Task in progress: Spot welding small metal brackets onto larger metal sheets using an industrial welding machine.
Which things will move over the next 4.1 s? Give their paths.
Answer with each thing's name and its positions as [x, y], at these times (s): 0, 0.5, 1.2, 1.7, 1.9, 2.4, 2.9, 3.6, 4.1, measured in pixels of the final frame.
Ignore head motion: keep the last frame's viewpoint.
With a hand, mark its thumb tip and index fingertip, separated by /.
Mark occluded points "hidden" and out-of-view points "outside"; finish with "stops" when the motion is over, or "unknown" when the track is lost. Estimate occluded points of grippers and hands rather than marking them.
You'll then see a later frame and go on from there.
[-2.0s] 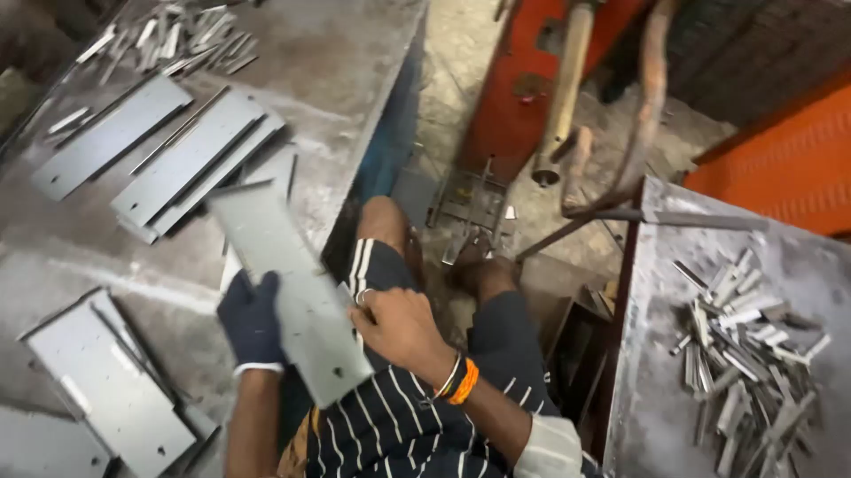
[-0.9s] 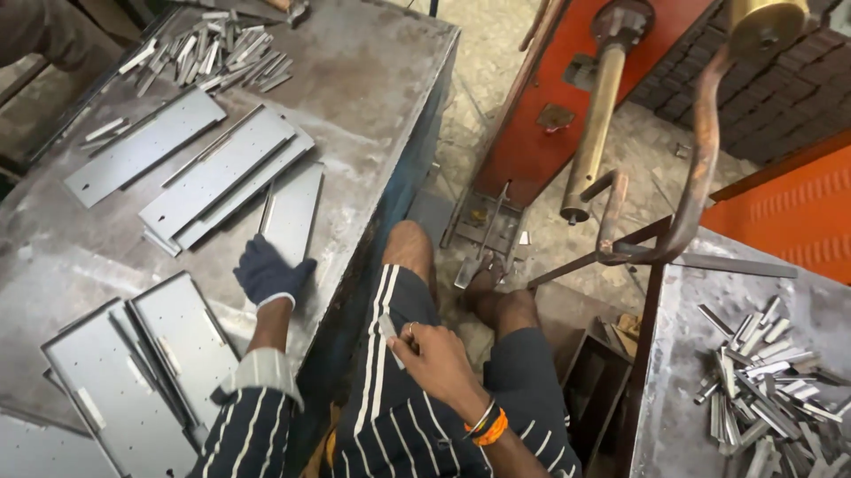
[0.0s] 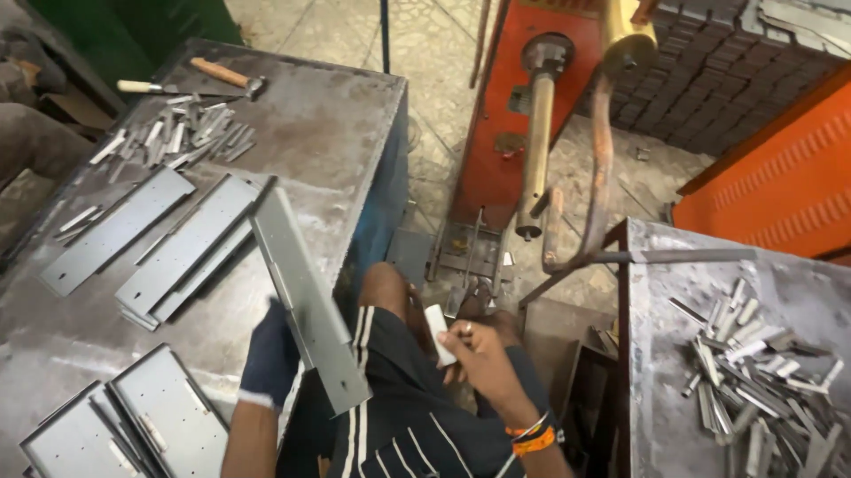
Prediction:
grey perforated metal sheet: [308, 295] [565, 335] [678, 379] [680, 376] [677, 384] [674, 384] [675, 380] [592, 353] [576, 345]
small flat metal strip: [440, 335] [596, 356] hidden hidden hidden hidden hidden [545, 340] hidden
small metal bracket: hidden hidden hidden hidden hidden [701, 416] [693, 392] [526, 355] hidden
left hand: [288, 307]/[299, 298] [447, 297]/[455, 297] [512, 332]/[516, 337] [507, 331]/[511, 332] [506, 334]/[511, 335] [493, 331]/[496, 328] [497, 331]/[501, 328] [503, 346]/[506, 338] [497, 346]/[497, 337]
right hand: [444, 336]/[444, 350] [600, 360]/[594, 357] [692, 353]/[712, 350] [701, 367]/[707, 371] [683, 397]/[690, 394] [685, 407]/[706, 416] [670, 384]/[679, 395] [548, 341]/[550, 341] [539, 344]/[550, 324]

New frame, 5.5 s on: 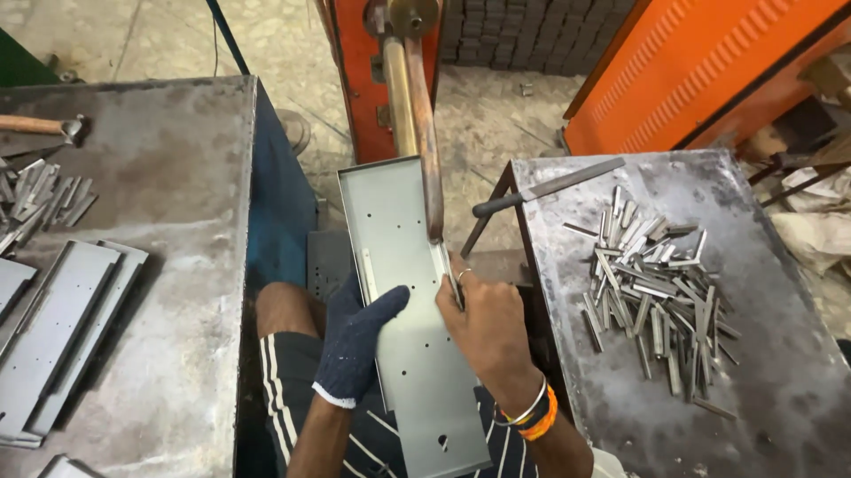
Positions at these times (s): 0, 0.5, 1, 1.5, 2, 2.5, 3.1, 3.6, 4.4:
grey perforated metal sheet: [412, 316] [409, 309] [406, 314] [403, 316] [402, 313] [398, 305] [406, 271] [400, 258] [388, 272]
small metal bracket: [441, 263] [443, 259] [443, 262] [442, 259] [442, 262] [440, 257] [441, 244] stops
left hand: [402, 293]/[399, 269] [403, 292]/[399, 265] [401, 291]/[398, 267] [400, 290]/[395, 267] [399, 291]/[394, 265] [397, 275]/[390, 242] [391, 243]/[389, 217] [388, 243]/[380, 205] [391, 258]/[383, 222]
right hand: [443, 281]/[449, 256] [444, 280]/[453, 248] [444, 281]/[452, 254] [443, 279]/[453, 256] [442, 281]/[451, 259] [441, 278]/[451, 249] [440, 295]/[448, 241] [441, 286]/[452, 237] [441, 303]/[454, 254]

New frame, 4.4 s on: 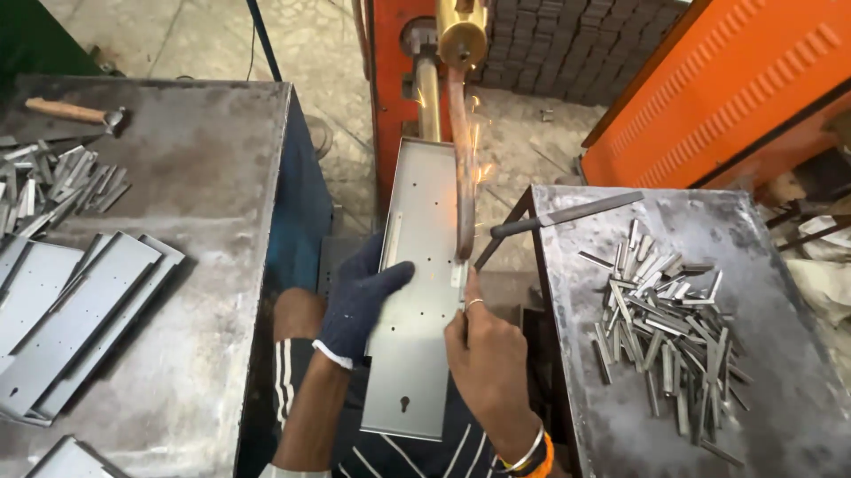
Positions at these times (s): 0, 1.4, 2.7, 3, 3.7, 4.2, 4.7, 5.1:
grey perforated metal sheet: [416, 287] [215, 442] outside outside outside hidden hidden hidden
grey perforated metal sheet: hidden hidden [115, 348] [182, 358] [190, 326] [384, 337] [424, 356] [425, 362]
small flat metal strip: hidden hidden [287, 413] [288, 414] [357, 344] [562, 353] [528, 353] [495, 353]
small metal bracket: [460, 260] [243, 383] outside outside outside hidden hidden hidden
left hand: [410, 271]/[403, 234] [213, 423]/[196, 407] [188, 353]/[164, 342] [211, 346]/[155, 331] [174, 328]/[168, 324] [367, 314]/[363, 300] [416, 332]/[412, 316] [409, 329]/[410, 318]
right hand: [456, 318]/[472, 271] [283, 418]/[303, 415] [291, 413]/[302, 421] [291, 411]/[301, 419] [371, 357]/[367, 356] [544, 356]/[552, 360] [595, 348]/[611, 348] [601, 346]/[612, 336]

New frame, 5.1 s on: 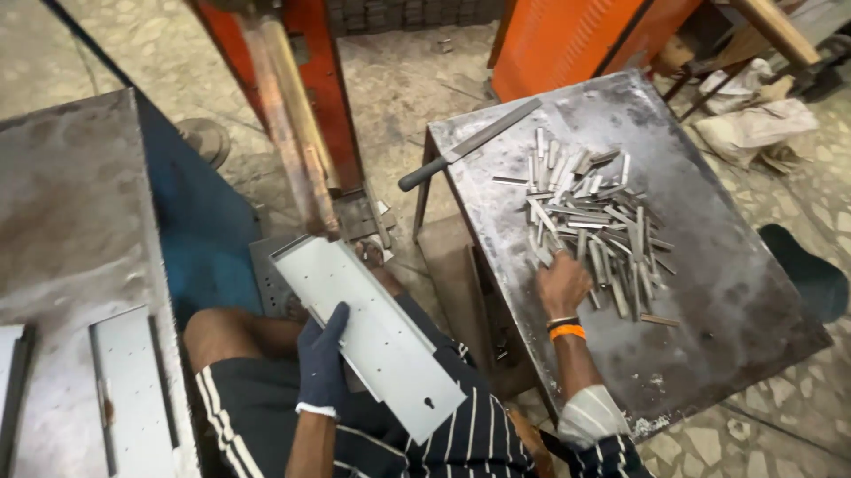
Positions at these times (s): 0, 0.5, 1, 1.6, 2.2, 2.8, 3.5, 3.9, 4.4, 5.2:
grey perforated metal sheet: [368, 337] [362, 315] [367, 324] [342, 331] [338, 312] [333, 306] [343, 305] [315, 257] [318, 247] [278, 323]
small flat metal strip: [434, 307] [377, 324] [380, 319] [385, 311] [384, 280] [375, 271] [383, 270] hidden hidden hidden
small metal bracket: [544, 255] [353, 308] [342, 319] [356, 287] [356, 250] [355, 251] [363, 243] [347, 218] [356, 220] [303, 276]
left hand: [340, 311]/[343, 299] [358, 319]/[358, 308] [356, 327]/[359, 320] [333, 330]/[336, 317] [334, 309]/[325, 278] [321, 295]/[312, 266] [330, 290]/[322, 262] [299, 239]/[298, 212] [304, 225]/[304, 195] [253, 317]/[238, 280]
right hand: [542, 267]/[551, 255] [373, 331]/[380, 314] [365, 334]/[356, 315] [371, 305]/[370, 279] [364, 270]/[365, 241] [358, 263]/[360, 240] [367, 260]/[372, 237] [362, 271]/[363, 225] [361, 266]/[367, 232] [323, 333]/[326, 290]

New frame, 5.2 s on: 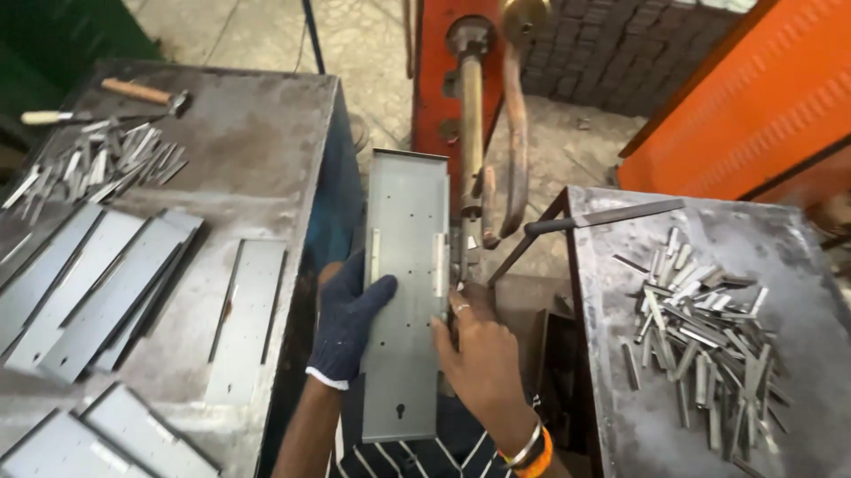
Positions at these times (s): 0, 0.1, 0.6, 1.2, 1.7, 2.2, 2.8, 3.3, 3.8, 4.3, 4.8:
grey perforated metal sheet: [404, 295] [381, 302] [175, 435] hidden hidden hidden hidden hidden hidden hidden hidden
grey perforated metal sheet with rust spot: [247, 320] [247, 320] [247, 320] [247, 320] [256, 324] [271, 267] [461, 325] [461, 326] [466, 322] [480, 321] [465, 319]
small flat metal strip: hidden hidden [311, 390] [325, 373] [361, 352] [404, 321] [615, 344] [591, 335] [564, 325] [533, 313] [487, 299]
small metal bracket: [440, 264] [413, 270] hidden hidden hidden hidden hidden hidden hidden hidden hidden
small metal bracket: hidden hidden hidden hidden hidden hidden hidden hidden [638, 332] [522, 312] [475, 320]
left hand: [391, 281]/[386, 246] [366, 292]/[360, 263] [144, 432]/[126, 424] [216, 359]/[150, 348] [280, 336]/[211, 307] [256, 290]/[239, 268] [448, 299]/[454, 292] [455, 300]/[458, 293] [457, 300]/[459, 294] [466, 305]/[474, 306] [460, 312]/[468, 311]
right hand: [438, 319]/[451, 284] [409, 304]/[423, 296] [309, 391]/[322, 399] [328, 373]/[336, 383] [363, 354]/[369, 363] [409, 323]/[407, 323] [591, 339]/[600, 349] [610, 345]/[630, 347] [621, 332]/[627, 340] [511, 313]/[520, 313] [491, 305]/[496, 299]

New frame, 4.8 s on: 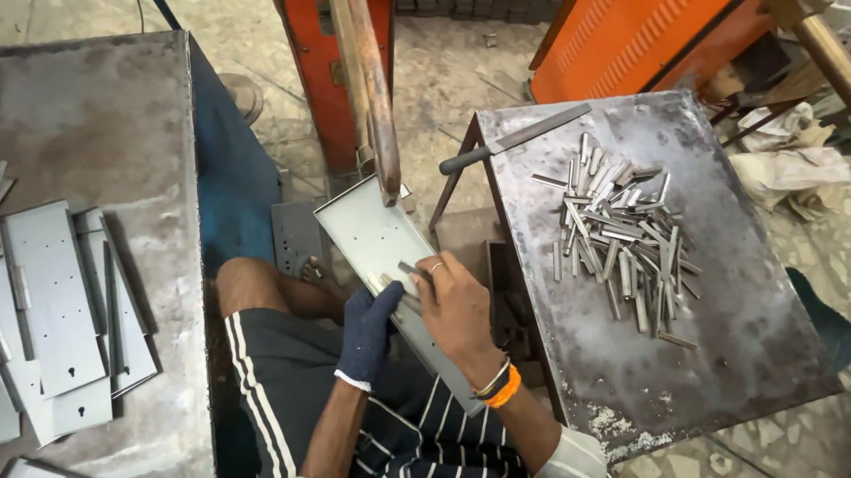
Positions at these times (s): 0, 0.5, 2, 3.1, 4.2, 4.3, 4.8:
grey perforated metal sheet with rust spot: [402, 292] [400, 288] [382, 276] [380, 261] [363, 208] [362, 240] [330, 278]
small flat metal strip: [411, 271] [396, 286] [435, 256] [428, 248] hidden hidden hidden
small metal bracket: [403, 296] [389, 292] [415, 222] [411, 212] [410, 191] [404, 233] [366, 243]
left hand: [394, 287]/[403, 283] [390, 292]/[400, 288] [381, 274]/[369, 238] [363, 245]/[364, 227] [355, 188]/[362, 155] [353, 201]/[352, 166] [316, 262]/[312, 228]
right hand: [416, 276]/[421, 268] [407, 297]/[402, 282] [421, 243]/[427, 233] [408, 240]/[424, 225] [397, 251]/[413, 201] [398, 271]/[413, 220] [360, 279]/[380, 265]

